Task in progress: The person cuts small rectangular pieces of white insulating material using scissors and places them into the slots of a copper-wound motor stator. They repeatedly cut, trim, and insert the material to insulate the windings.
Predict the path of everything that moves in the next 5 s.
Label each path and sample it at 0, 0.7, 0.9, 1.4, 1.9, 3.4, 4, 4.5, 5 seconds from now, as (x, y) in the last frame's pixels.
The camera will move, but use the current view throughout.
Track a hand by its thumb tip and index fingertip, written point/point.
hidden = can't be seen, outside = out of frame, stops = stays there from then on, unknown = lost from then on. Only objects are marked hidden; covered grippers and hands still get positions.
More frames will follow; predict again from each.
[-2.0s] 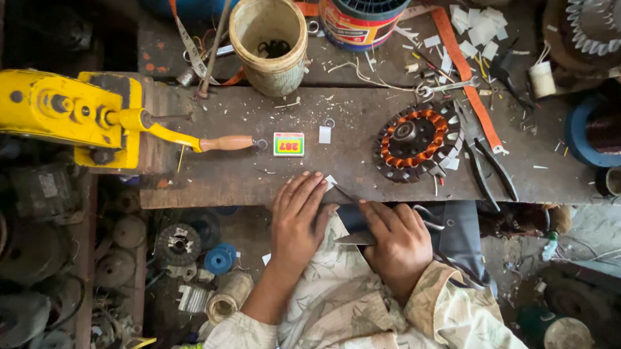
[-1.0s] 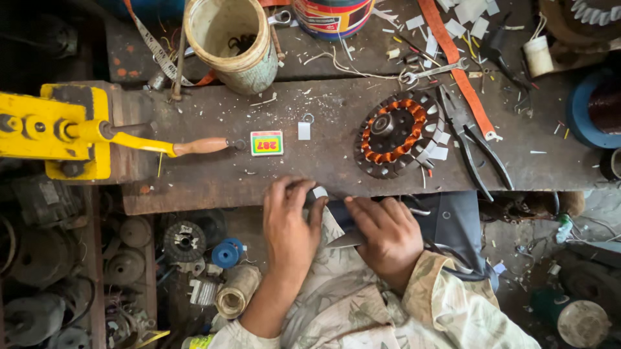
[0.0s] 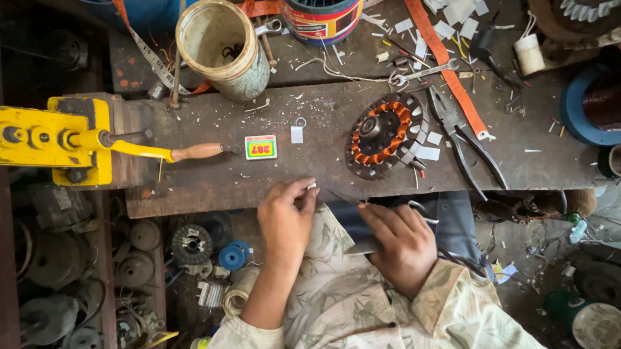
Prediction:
large metal scissors: (398, 235) (377, 224) (376, 222) (401, 234) (408, 242) (411, 235) (398, 227) (379, 210) (401, 221)
small white insulation piece: (311, 185) (312, 186) (309, 185) (315, 196) (314, 180) (306, 170) (305, 169) (306, 173) (306, 175)
left hand: (315, 189)/(310, 179) (318, 192)/(304, 189) (318, 197)/(311, 189) (306, 210)/(312, 195) (307, 207)/(313, 188) (299, 191)/(308, 177) (293, 199)/(308, 178) (294, 199)/(309, 177) (302, 193)/(310, 178)
right hand: (380, 245)/(363, 206) (367, 236)/(344, 200) (364, 234)/(347, 201) (387, 241)/(371, 206) (378, 250)/(372, 212) (375, 250)/(370, 209) (368, 240)/(357, 195) (355, 223)/(340, 185) (374, 236)/(361, 192)

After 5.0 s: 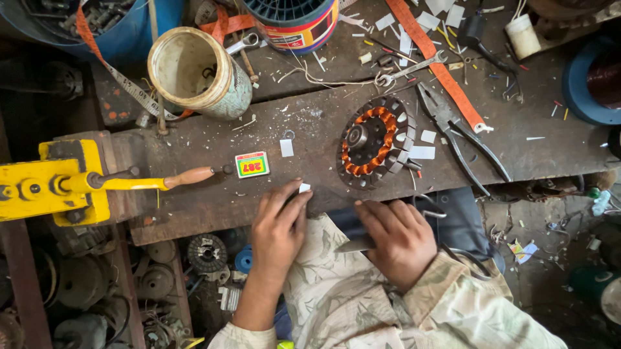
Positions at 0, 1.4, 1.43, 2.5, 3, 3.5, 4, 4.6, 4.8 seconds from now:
large metal scissors: (394, 236) (410, 261) (410, 261) (492, 319) (492, 319) (492, 319) (492, 319) (492, 319) (436, 287)
small white insulation piece: (304, 188) (331, 227) (335, 228) (414, 297) (428, 317) (441, 308) (451, 303) (433, 272) (355, 212)
left hand: (302, 205)/(307, 191) (328, 233)/(329, 220) (329, 233)/(330, 221) (390, 281)/(395, 282) (414, 303)/(415, 313) (436, 301)/(430, 298) (443, 294)/(437, 292) (427, 260)/(424, 260) (345, 214)/(347, 213)
right hand: (376, 243)/(358, 202) (382, 265)/(365, 223) (380, 265)/(365, 222) (427, 318)/(434, 303) (433, 322)/(445, 313) (443, 309)/(467, 307) (462, 313)/(469, 301) (445, 276)/(458, 279) (388, 266)/(394, 241)

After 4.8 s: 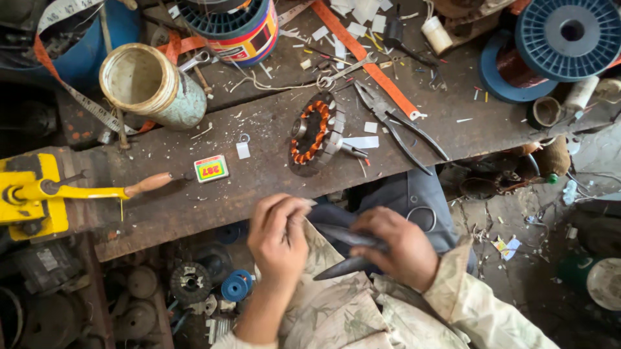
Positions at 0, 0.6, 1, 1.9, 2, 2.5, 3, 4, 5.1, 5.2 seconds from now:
large metal scissors: (378, 252) (372, 237) (362, 207) (348, 204) (347, 203) (350, 199) (357, 200) (362, 252) stops
small white insulation piece: (310, 203) (287, 190) (292, 193) (296, 191) (296, 191) (289, 188) (286, 186) (324, 222) (351, 221) (350, 224)
left hand: (302, 206)/(303, 204) (292, 214)/(293, 195) (297, 217)/(295, 196) (296, 218)/(301, 197) (297, 220)/(301, 198) (293, 213)/(290, 196) (286, 204)/(295, 187) (316, 223)/(313, 214) (342, 221)/(345, 214) (343, 224)/(344, 219)
right hand: (353, 254)/(356, 230) (390, 256)/(375, 232) (387, 226)/(370, 208) (337, 216)/(326, 195) (333, 215)/(326, 195) (334, 211)/(324, 192) (336, 220)/(328, 204) (336, 243)/(335, 214) (356, 231)/(360, 218) (357, 231)/(359, 219)

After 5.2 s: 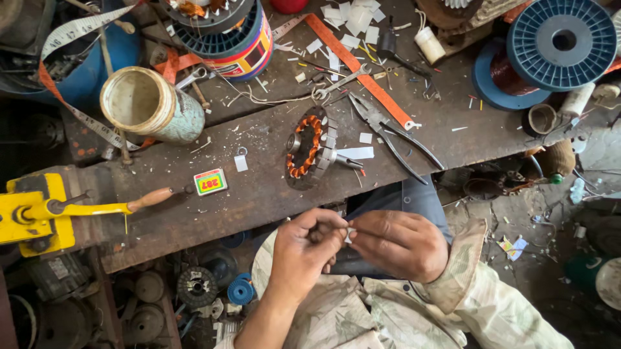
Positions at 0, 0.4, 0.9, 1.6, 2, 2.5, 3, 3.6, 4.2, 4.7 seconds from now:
copper-wound motor stator: (310, 147) (310, 147) (310, 147) (314, 135) (315, 135) (314, 131) (315, 132) (315, 136) stops
small white insulation piece: (349, 234) (350, 231) (351, 177) (331, 168) (330, 167) hidden hidden hidden hidden hidden
left hand: (342, 234)/(343, 228) (343, 235)/(343, 229) (302, 192)/(292, 177) (325, 175)/(315, 161) (325, 173)/(315, 159) (321, 171)/(314, 160) (322, 160)/(320, 149) (322, 163)/(319, 153) (311, 156)/(310, 153) (315, 171)/(315, 144)
right hand: (355, 241)/(357, 230) (359, 239)/(358, 229) (363, 187)/(362, 173) (340, 168)/(342, 158) (340, 165)/(343, 150) (336, 173)/(338, 152) (346, 169)/(338, 161) (345, 171)/(340, 166) (334, 183)/(339, 160) (326, 187)/(337, 163)

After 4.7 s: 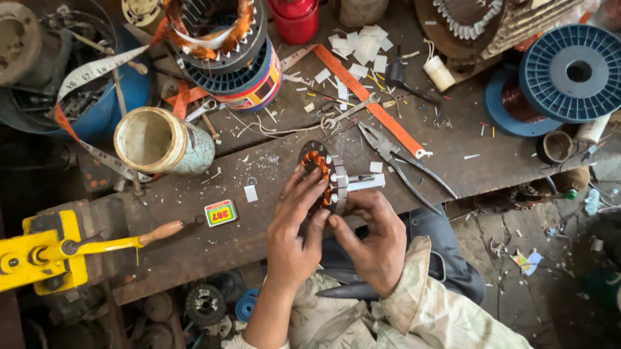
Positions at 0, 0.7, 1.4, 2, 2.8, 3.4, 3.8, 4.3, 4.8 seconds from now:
large metal scissors: (367, 289) (367, 289) (367, 289) (367, 289) (367, 289) (367, 289) (367, 289) (367, 289) (483, 322)
white insulation strip: hidden hidden hidden hidden hidden (396, 204) (379, 238) (334, 224) (325, 218)
left hand: (323, 207)/(323, 181) (327, 213)/(330, 188) (316, 209)/(294, 178) (321, 181)/(306, 169) (328, 180)/(317, 168) (329, 190)/(304, 166) (378, 243)/(371, 233) (334, 231)/(334, 217) (319, 228)/(312, 213)
right hand: (335, 221)/(345, 197) (338, 214)/(347, 188) (384, 88)/(388, 69) (375, 61)/(378, 50) (397, 70)/(395, 62) (404, 210)/(403, 192) (392, 240)/(388, 231) (453, 281)/(433, 247) (505, 315)/(472, 248)

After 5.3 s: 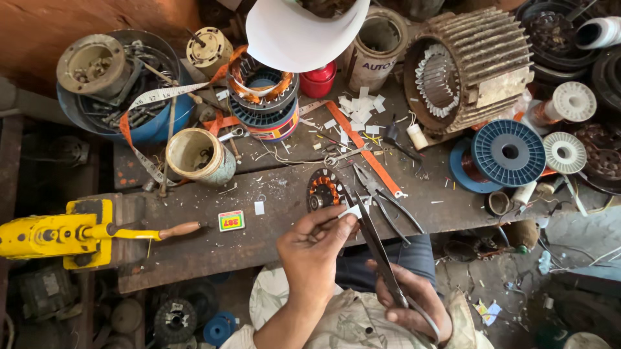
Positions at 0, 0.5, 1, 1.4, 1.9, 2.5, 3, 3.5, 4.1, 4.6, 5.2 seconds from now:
large metal scissors: (381, 260) (384, 252) (383, 254) (381, 253) (382, 255) (384, 255) (386, 258) (393, 254) (352, 267) (337, 242) (298, 202)
white insulation strip: (350, 212) (355, 211) (350, 211) (352, 212) (353, 214) (356, 216) (359, 216) (359, 231) (364, 300) (350, 280) (329, 257)
left hand: (347, 221)/(342, 208) (353, 219)/(349, 208) (347, 219)/(343, 208) (349, 219)/(345, 208) (349, 222)/(346, 210) (354, 223)/(350, 212) (355, 223)/(352, 212) (355, 238)/(354, 225) (362, 311)/(355, 299) (349, 287)/(340, 282) (321, 262)/(319, 257)
right hand: (387, 321)/(372, 263) (386, 306)/(376, 261) (388, 314)/(379, 263) (387, 309)/(376, 263) (389, 316)/(375, 265) (388, 313)/(378, 264) (388, 307)/(377, 267) (385, 303)/(385, 259) (372, 307)/(368, 263) (361, 285)/(368, 254) (334, 259)/(341, 221)

